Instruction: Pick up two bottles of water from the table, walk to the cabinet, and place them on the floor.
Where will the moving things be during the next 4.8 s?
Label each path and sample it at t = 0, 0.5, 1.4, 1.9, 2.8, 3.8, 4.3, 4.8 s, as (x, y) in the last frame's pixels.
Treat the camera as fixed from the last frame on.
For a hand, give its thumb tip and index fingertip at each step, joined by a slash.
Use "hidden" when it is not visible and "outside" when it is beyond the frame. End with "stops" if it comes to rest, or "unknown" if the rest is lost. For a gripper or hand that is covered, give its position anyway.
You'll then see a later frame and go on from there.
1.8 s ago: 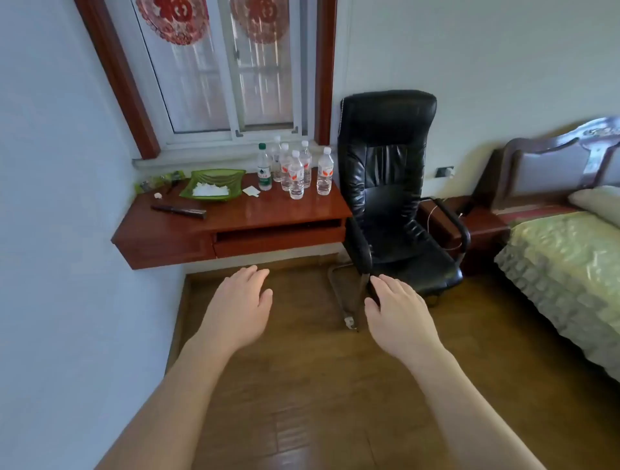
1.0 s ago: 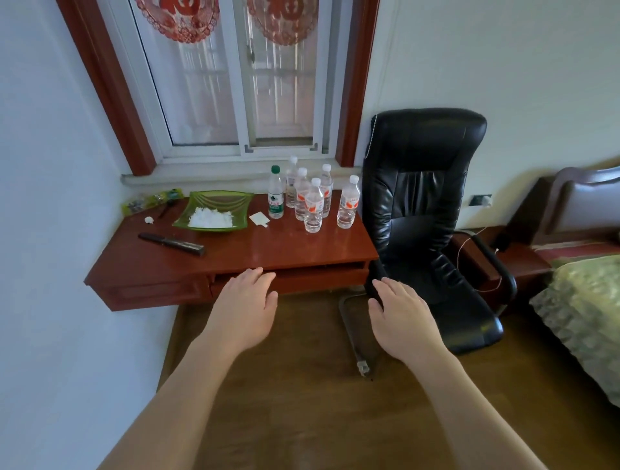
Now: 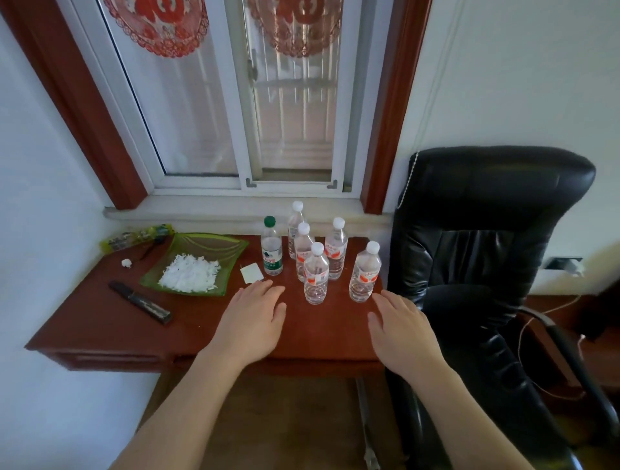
white-capped water bottle with red label: (316, 275) (316, 275) (316, 272) (319, 271) (330, 281) outside hidden hidden
white-capped water bottle with red label: (365, 273) (365, 273) (366, 272) (366, 268) (381, 296) hidden hidden hidden
left hand: (283, 300)/(283, 280) (296, 253)/(297, 239) (327, 268)/(313, 250) (332, 268)/(321, 250) (335, 285)/(338, 256) outside unknown
right hand: (369, 307)/(371, 289) (357, 259)/(360, 245) (362, 271)/(373, 248) (360, 265)/(367, 249) (368, 294)/(388, 272) unknown

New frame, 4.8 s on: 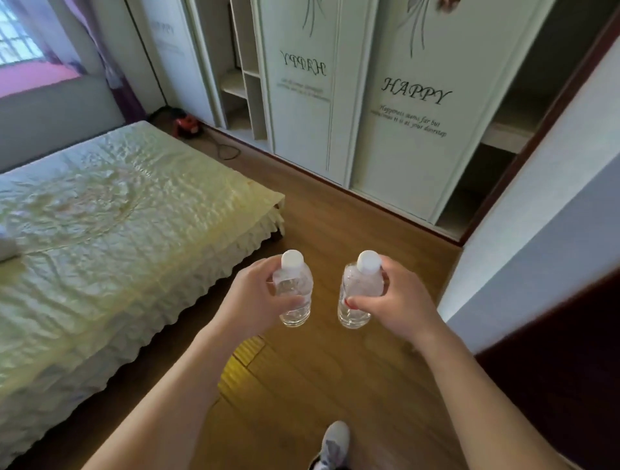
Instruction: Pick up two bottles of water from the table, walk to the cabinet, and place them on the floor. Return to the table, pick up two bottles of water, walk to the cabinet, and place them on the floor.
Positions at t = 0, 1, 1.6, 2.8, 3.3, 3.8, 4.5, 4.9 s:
white-capped water bottle with red label: (293, 289) (351, 126) (418, 104) (423, 204) (420, 224) (419, 222) (424, 203) (424, 203)
white-capped water bottle with red label: (360, 290) (384, 140) (440, 122) (435, 213) (432, 232) (430, 232) (436, 204) (436, 204)
left hand: (305, 301)/(300, 266) (355, 139)/(359, 121) (419, 115)/(425, 101) (423, 210)/(427, 203) (420, 229)/(424, 223) (420, 226)/(422, 219) (436, 179)/(438, 176) (453, 126)/(455, 128)
right hand: (345, 300)/(360, 261) (375, 143)/(392, 129) (430, 123)/(448, 113) (430, 213)/(439, 208) (426, 231)/(434, 227) (425, 230)/(437, 225) (445, 185)/(454, 183) (469, 133)/(474, 136)

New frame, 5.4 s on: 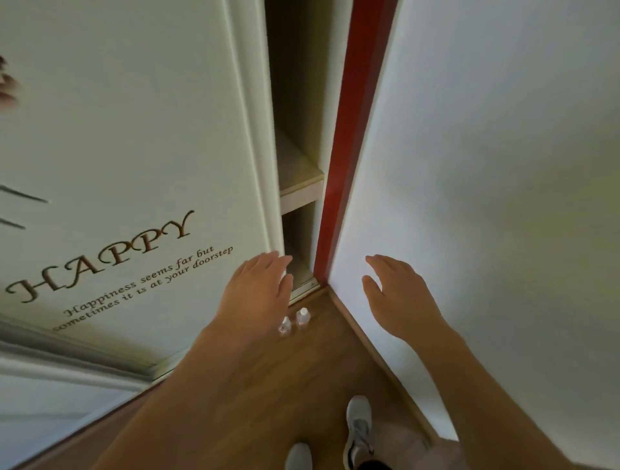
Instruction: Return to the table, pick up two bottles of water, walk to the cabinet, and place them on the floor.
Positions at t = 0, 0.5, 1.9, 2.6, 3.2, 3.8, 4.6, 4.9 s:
left hand: (288, 271)/(287, 251) (463, 361)/(462, 318) unknown
right hand: (361, 274)/(365, 256) (553, 411)/(562, 372) unknown

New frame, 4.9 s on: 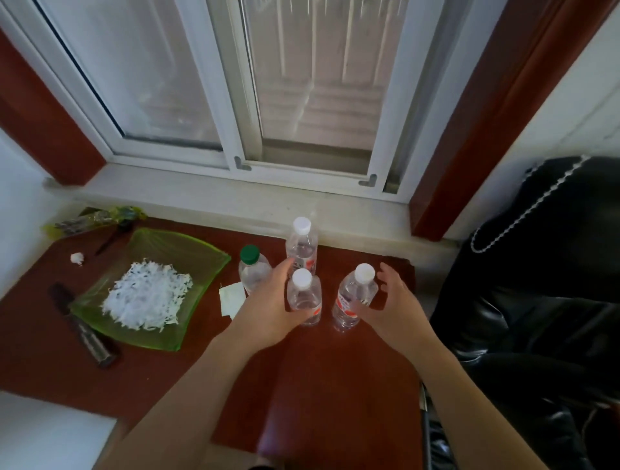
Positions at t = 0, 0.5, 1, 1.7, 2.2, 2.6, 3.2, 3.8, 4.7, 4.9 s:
white-capped water bottle with red label: (304, 298) (306, 295) (310, 295) (318, 355) outside hidden hidden hidden hidden hidden
white-capped water bottle with red label: (354, 298) (355, 296) (368, 307) (391, 418) outside hidden hidden hidden hidden hidden
left hand: (319, 309)/(304, 259) (317, 300)/(315, 282) (325, 306)/(323, 275) (316, 398)/(331, 331) outside unknown
right hand: (347, 303)/(382, 262) (344, 301)/(359, 273) (358, 313)/(369, 282) (368, 442)/(400, 418) unknown

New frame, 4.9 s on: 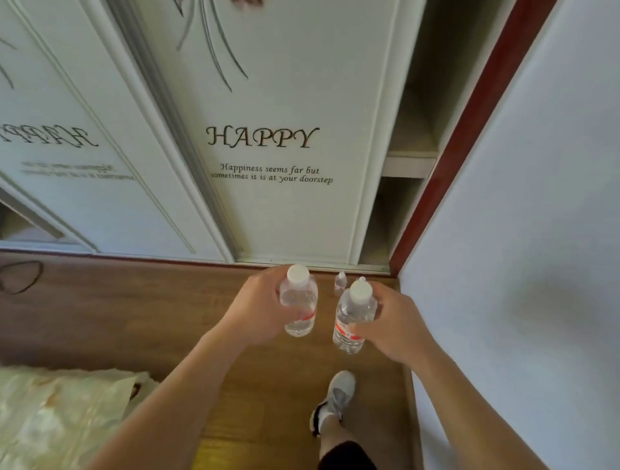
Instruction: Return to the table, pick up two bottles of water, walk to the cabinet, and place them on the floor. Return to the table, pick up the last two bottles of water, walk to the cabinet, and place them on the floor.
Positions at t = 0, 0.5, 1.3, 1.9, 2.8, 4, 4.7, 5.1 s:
white-capped water bottle with red label: (298, 300) (318, 232) (319, 282) (321, 282) (321, 286) (321, 286) hidden hidden
white-capped water bottle with red label: (355, 317) (346, 248) (330, 291) (333, 292) (333, 291) (333, 291) hidden hidden
left hand: (314, 311)/(308, 282) (326, 242)/(324, 222) (322, 288)/(324, 279) (325, 286)/(326, 277) (339, 233)/(341, 222) (427, 225)/(455, 221) unknown
right hand: (341, 323)/(353, 284) (337, 256)/(344, 237) (324, 297)/(328, 286) (328, 297)/(332, 286) (355, 242)/(361, 235) (473, 297)/(507, 300) unknown

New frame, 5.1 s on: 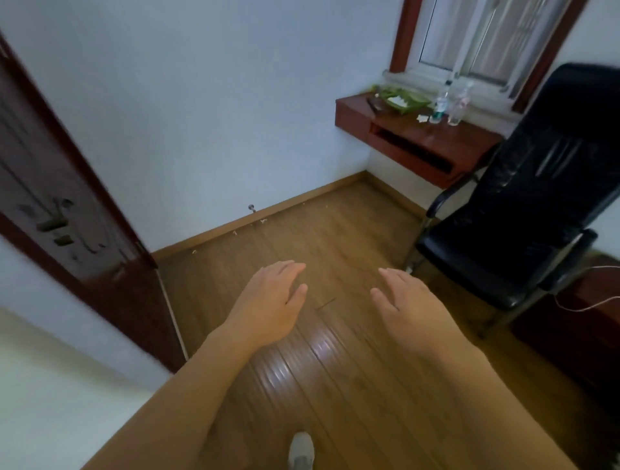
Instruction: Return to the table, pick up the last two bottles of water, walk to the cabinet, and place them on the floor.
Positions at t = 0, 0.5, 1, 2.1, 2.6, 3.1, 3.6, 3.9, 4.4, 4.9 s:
green-capped water bottle with green label: (441, 104) (441, 104) (441, 104) (441, 104) (441, 104) (441, 104) (444, 104) (444, 102) (451, 88) (463, 90)
white-capped water bottle with red label: (459, 106) (459, 106) (459, 106) (459, 106) (459, 106) (459, 106) (459, 106) (462, 104) (471, 94) (474, 94)
left hand: (306, 282)/(306, 256) (362, 178)/(364, 168) (402, 129)/(401, 122) (430, 80)/(430, 74) (441, 77)/(440, 68) (447, 88)/(448, 80) (447, 96)/(449, 91) (449, 94)/(451, 90) (455, 80)/(459, 75) (461, 81)/(470, 77)
right hand: (372, 286)/(380, 260) (407, 188)/(416, 177) (437, 133)/(442, 129) (452, 85)/(459, 85) (458, 79)/(467, 77) (459, 83)/(473, 82) (461, 93)/(479, 90) (459, 95)/(464, 90) (468, 82)/(475, 78) (471, 79)/(479, 78)

